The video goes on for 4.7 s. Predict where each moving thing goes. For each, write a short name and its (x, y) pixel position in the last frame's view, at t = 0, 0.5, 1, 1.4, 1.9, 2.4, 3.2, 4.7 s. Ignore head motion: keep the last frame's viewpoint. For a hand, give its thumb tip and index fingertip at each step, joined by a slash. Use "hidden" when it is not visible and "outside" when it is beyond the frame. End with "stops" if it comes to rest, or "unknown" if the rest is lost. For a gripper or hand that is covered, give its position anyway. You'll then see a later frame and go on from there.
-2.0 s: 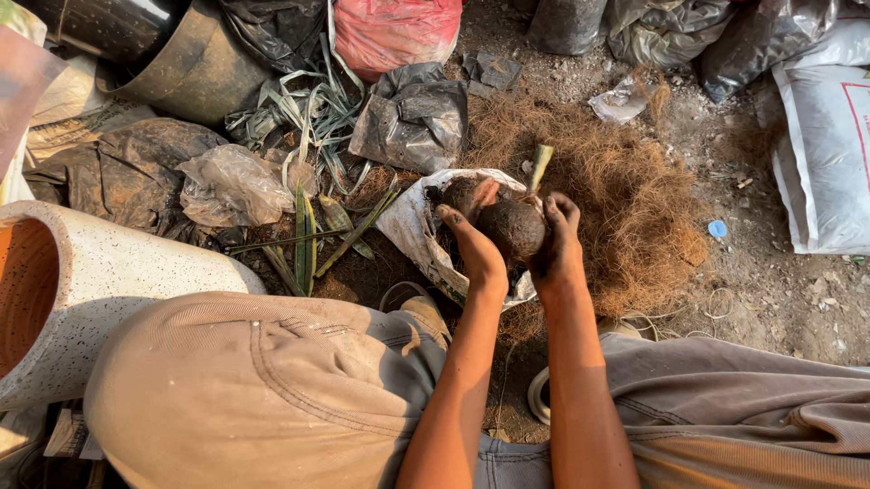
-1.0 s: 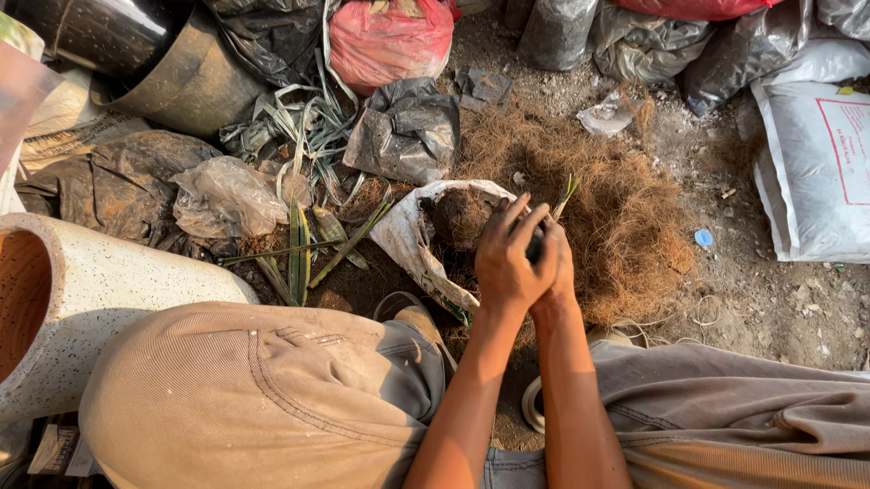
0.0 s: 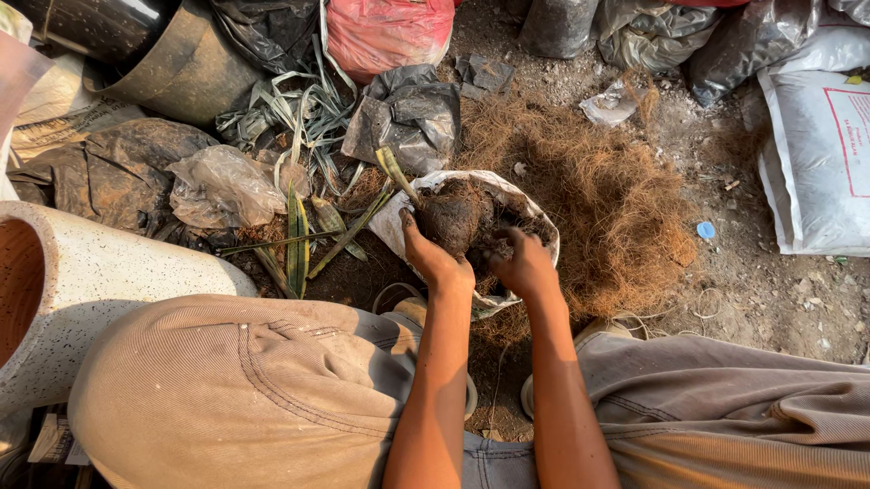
left hand: (404, 220)/(408, 213) (407, 218)/(417, 206) (410, 217)/(422, 206) (413, 218)/(423, 207) (411, 218)/(426, 203) (414, 222)/(415, 222) stops
right hand: (485, 256)/(499, 233) (466, 265)/(502, 234) (467, 262)/(511, 228) (492, 243)/(508, 238) (482, 257)/(501, 225) (502, 231)/(507, 230) (538, 199)/(526, 204) (523, 210)/(522, 208)

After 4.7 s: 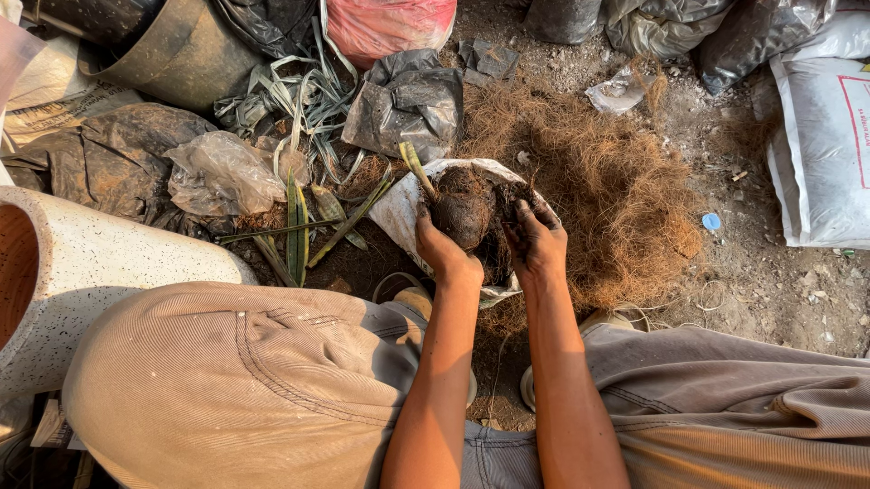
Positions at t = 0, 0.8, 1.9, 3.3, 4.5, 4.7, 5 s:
soil ball with green plant shoot: (459, 216) (464, 217) (466, 219) (497, 200) (502, 207) (501, 209) (509, 214)
left hand: (418, 215)/(420, 216) (421, 217)/(423, 220) (426, 219)/(424, 224) (496, 196)/(481, 176) (495, 185)/(489, 175) (471, 178)/(483, 193) (487, 195)/(485, 181)
right hand: (526, 204)/(525, 202) (519, 203)/(529, 192) (509, 203)/(517, 206) (514, 201)/(537, 187) (522, 207)/(537, 187) (523, 210)/(526, 192) (519, 202)/(514, 195)

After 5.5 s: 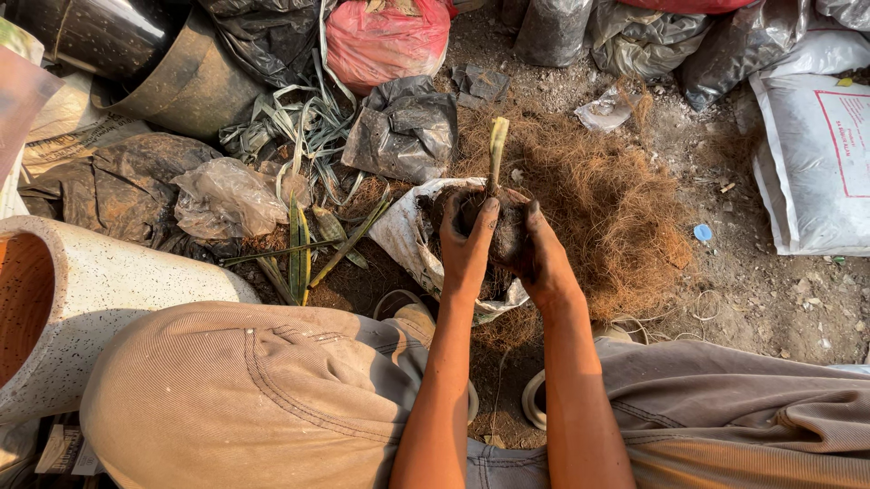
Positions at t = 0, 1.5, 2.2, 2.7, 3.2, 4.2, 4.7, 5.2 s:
soil ball with green plant shoot: (498, 228) (561, 262) (547, 255) (538, 250) (530, 253) (521, 232) (524, 230) (516, 227)
left hand: (490, 203)/(487, 200) (607, 261)/(579, 206) (525, 212)/(514, 185) (531, 220)/(529, 206) (536, 226)/(533, 215) (535, 222)/(513, 205) (545, 225)/(519, 191) (524, 208)/(508, 190)
right hand: (537, 207)/(512, 203) (598, 252)/(572, 240) (584, 231)/(552, 228) (580, 229)/(555, 230) (557, 231)/(540, 226) (546, 233)/(530, 219) (565, 228)/(519, 236) (519, 242)/(542, 217)

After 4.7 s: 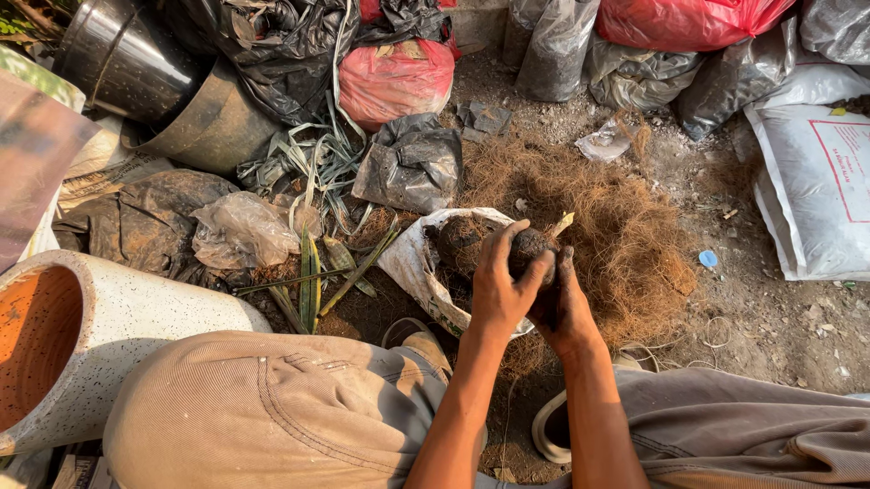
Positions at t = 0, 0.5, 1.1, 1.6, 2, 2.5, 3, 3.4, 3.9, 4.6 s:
soil ball with green plant shoot: (530, 258) (522, 256) (513, 257) (516, 259) (528, 259) (526, 257) (531, 277) (527, 272) (553, 276) (544, 281)
left hand: (550, 254)/(524, 222) (528, 239)/(513, 220) (496, 235)/(499, 229) (502, 241)/(503, 231) (518, 245)/(519, 229) (529, 247)/(516, 234) (514, 240)/(519, 234) (528, 254)/(530, 244) (513, 244)/(513, 211) (528, 242)/(540, 224)
right hand: (571, 256)/(526, 264) (525, 270)/(547, 245) (516, 267)/(535, 241) (527, 263)/(532, 242) (551, 257)/(557, 248) (579, 249)/(543, 243) (556, 249)/(541, 246) (549, 248)/(526, 243) (596, 254)/(565, 242) (575, 239)/(547, 238)

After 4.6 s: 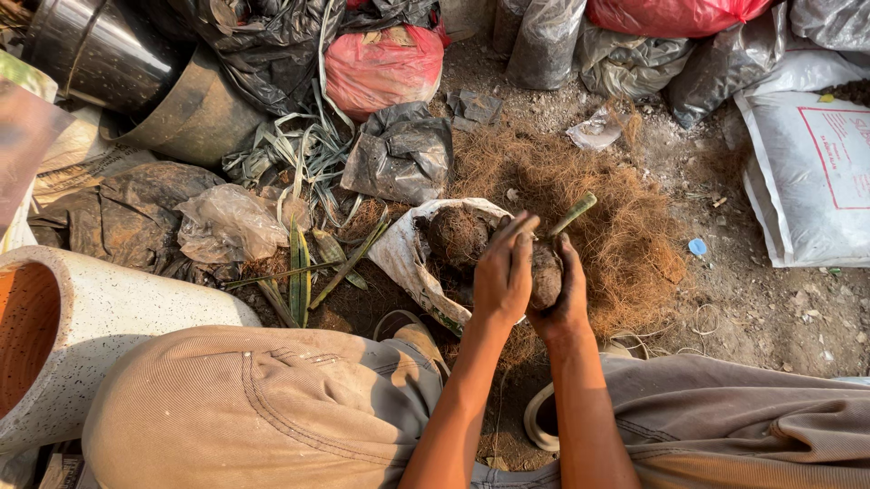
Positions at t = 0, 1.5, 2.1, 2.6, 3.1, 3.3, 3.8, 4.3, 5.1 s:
soil ball with green plant shoot: (537, 274) (519, 291) (523, 273) (515, 269) (527, 268) (529, 262) (507, 254) (523, 257) (522, 252)
left hand: (520, 235)/(532, 216) (428, 230)/(450, 205) (489, 230)/(510, 221) (462, 219)/(487, 206) (524, 228)/(521, 217) (538, 240)/(526, 221) (509, 227)/(510, 228) (532, 239)/(517, 221) (526, 235)/(520, 216)
right hand: (568, 231)/(540, 231) (537, 251)/(519, 243) (566, 238)/(524, 235) (568, 243)/(520, 242) (573, 242)/(540, 237) (571, 238)/(544, 232) (582, 238)/(536, 235) (555, 241)/(530, 244) (561, 236)/(527, 236)

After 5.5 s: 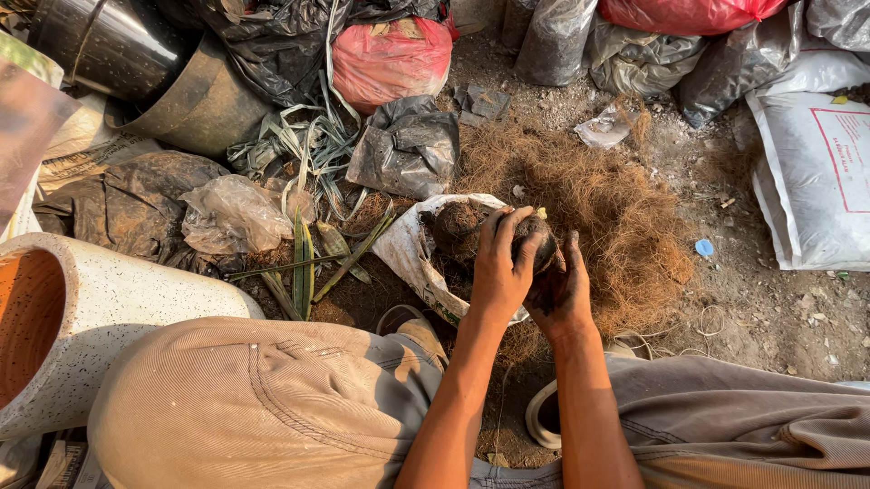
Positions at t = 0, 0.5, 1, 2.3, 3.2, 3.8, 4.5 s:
soil ball with green plant shoot: (527, 246) (526, 250) (526, 257) (511, 244) (502, 243) (508, 246) (522, 261)
left hand: (537, 235)/(527, 210) (517, 224)/(516, 213) (528, 229)/(522, 223) (485, 220)/(496, 214) (480, 227)/(485, 215) (479, 238)/(461, 223) (495, 225)/(499, 222)
right hand: (577, 236)/(532, 235) (566, 238)/(537, 230) (565, 244)/(537, 240) (523, 248)/(528, 221) (530, 243)/(525, 223) (551, 245)/(534, 238) (565, 242)/(537, 237)

